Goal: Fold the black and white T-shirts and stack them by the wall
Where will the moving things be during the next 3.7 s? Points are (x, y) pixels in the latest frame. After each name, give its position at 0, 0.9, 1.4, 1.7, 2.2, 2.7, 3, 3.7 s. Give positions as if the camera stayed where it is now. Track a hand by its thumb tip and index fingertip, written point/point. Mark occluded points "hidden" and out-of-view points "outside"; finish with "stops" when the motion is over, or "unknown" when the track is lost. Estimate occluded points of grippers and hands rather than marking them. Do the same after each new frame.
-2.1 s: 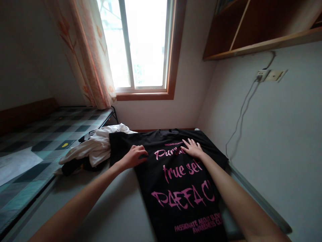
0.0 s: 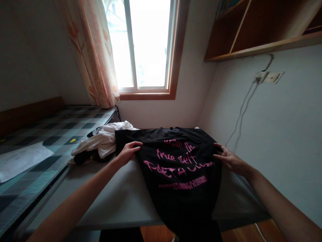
black T-shirt with pink lettering: (177, 162) (176, 150) (174, 152) (176, 169) (176, 171) (176, 170) (178, 166) (177, 162)
left hand: (141, 148)/(142, 144) (145, 148)/(141, 149) (141, 149)/(143, 146) (133, 173)/(138, 169) (139, 150)/(138, 148) (148, 154)/(144, 143) (151, 147)/(146, 139) (153, 147)/(147, 143)
right hand: (213, 154)/(212, 144) (211, 161)/(210, 154) (221, 161)/(213, 150) (245, 178)/(233, 171) (208, 153)/(208, 151) (193, 151)/(196, 143) (192, 145)/(197, 139) (174, 137)/(175, 133)

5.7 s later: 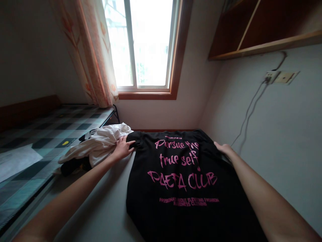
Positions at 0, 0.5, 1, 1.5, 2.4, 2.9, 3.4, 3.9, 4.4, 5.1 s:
left hand: (134, 147)/(135, 141) (138, 142)/(136, 143) (141, 143)/(138, 143) (139, 135)/(137, 136) (139, 162)/(137, 155) (141, 175)/(140, 177) (138, 197)/(136, 201) (142, 162)/(141, 155) (146, 166)/(145, 153) (126, 146)/(130, 145)

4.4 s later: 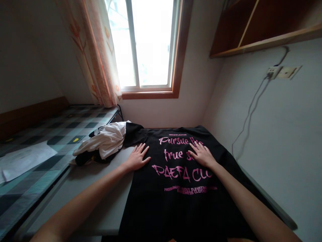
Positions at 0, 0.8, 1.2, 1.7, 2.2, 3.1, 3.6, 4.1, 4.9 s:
black T-shirt with pink lettering: (183, 165) (184, 165) (184, 166) (184, 164) (184, 164) (188, 168) (188, 168) (192, 177) (192, 177)
left hand: (150, 158)/(149, 147) (132, 141)/(135, 141) (129, 144)/(131, 146) (129, 147)/(132, 144) (140, 153)/(146, 153) (141, 156)/(146, 157) (142, 157)/(146, 157) (138, 153)/(142, 149) (135, 142)/(138, 135)
right hand: (189, 151)/(191, 144) (212, 144)/(210, 144) (205, 151)/(206, 146) (218, 149)/(217, 147) (229, 152)/(227, 152) (241, 156)/(242, 162) (252, 169)/(250, 169) unknown

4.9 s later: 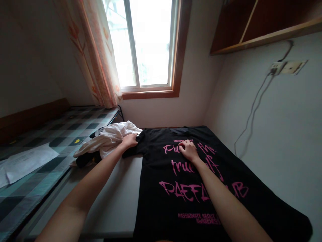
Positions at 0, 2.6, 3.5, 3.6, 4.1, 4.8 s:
white T-shirt: (112, 139) (103, 127) (110, 146) (110, 146) (107, 141) (108, 146)
left hand: (136, 142)/(138, 136) (75, 100)/(81, 101) (122, 148)/(124, 135) (120, 142)/(121, 136) (104, 132)/(106, 134) (120, 143)/(123, 142)

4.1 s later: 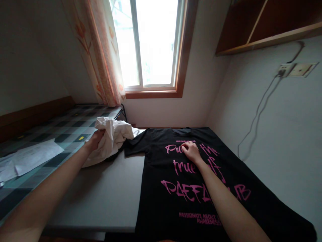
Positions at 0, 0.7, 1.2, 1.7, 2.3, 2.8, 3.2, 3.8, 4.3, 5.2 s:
white T-shirt: (111, 138) (111, 143) (109, 139) (106, 137) (104, 137) (103, 137) (103, 137) (116, 144) (120, 144) (131, 155)
left hand: (108, 130)/(109, 132) (123, 141)/(126, 140) (118, 141)/(116, 128) (111, 134)/(103, 126) (110, 131)/(101, 126) unknown
right hand: (183, 147)/(181, 147) (183, 147)/(181, 147) (183, 147)/(181, 148) (157, 147)/(157, 146) (125, 146)/(127, 135) (125, 147)/(126, 141) (142, 142)/(141, 142) (167, 149)/(165, 150) (168, 149)/(165, 150) (161, 158)/(160, 154)

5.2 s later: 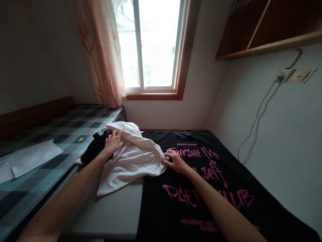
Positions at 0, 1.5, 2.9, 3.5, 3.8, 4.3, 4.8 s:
white T-shirt: (132, 157) (165, 159) (165, 159) (163, 160) (169, 141) (168, 152) (166, 153)
black garment with white lettering: (94, 149) (101, 147) (103, 148) (107, 147) stops
left hand: (123, 141)/(123, 130) (126, 143)/(122, 132) (133, 143)/(131, 139) (148, 153)/(155, 151) (134, 130)/(138, 127) (142, 141)/(143, 137) (137, 147)/(137, 145)
right hand: (162, 161)/(161, 157) (198, 138)/(189, 140) (196, 139)/(198, 140) (183, 145)/(184, 145) unknown

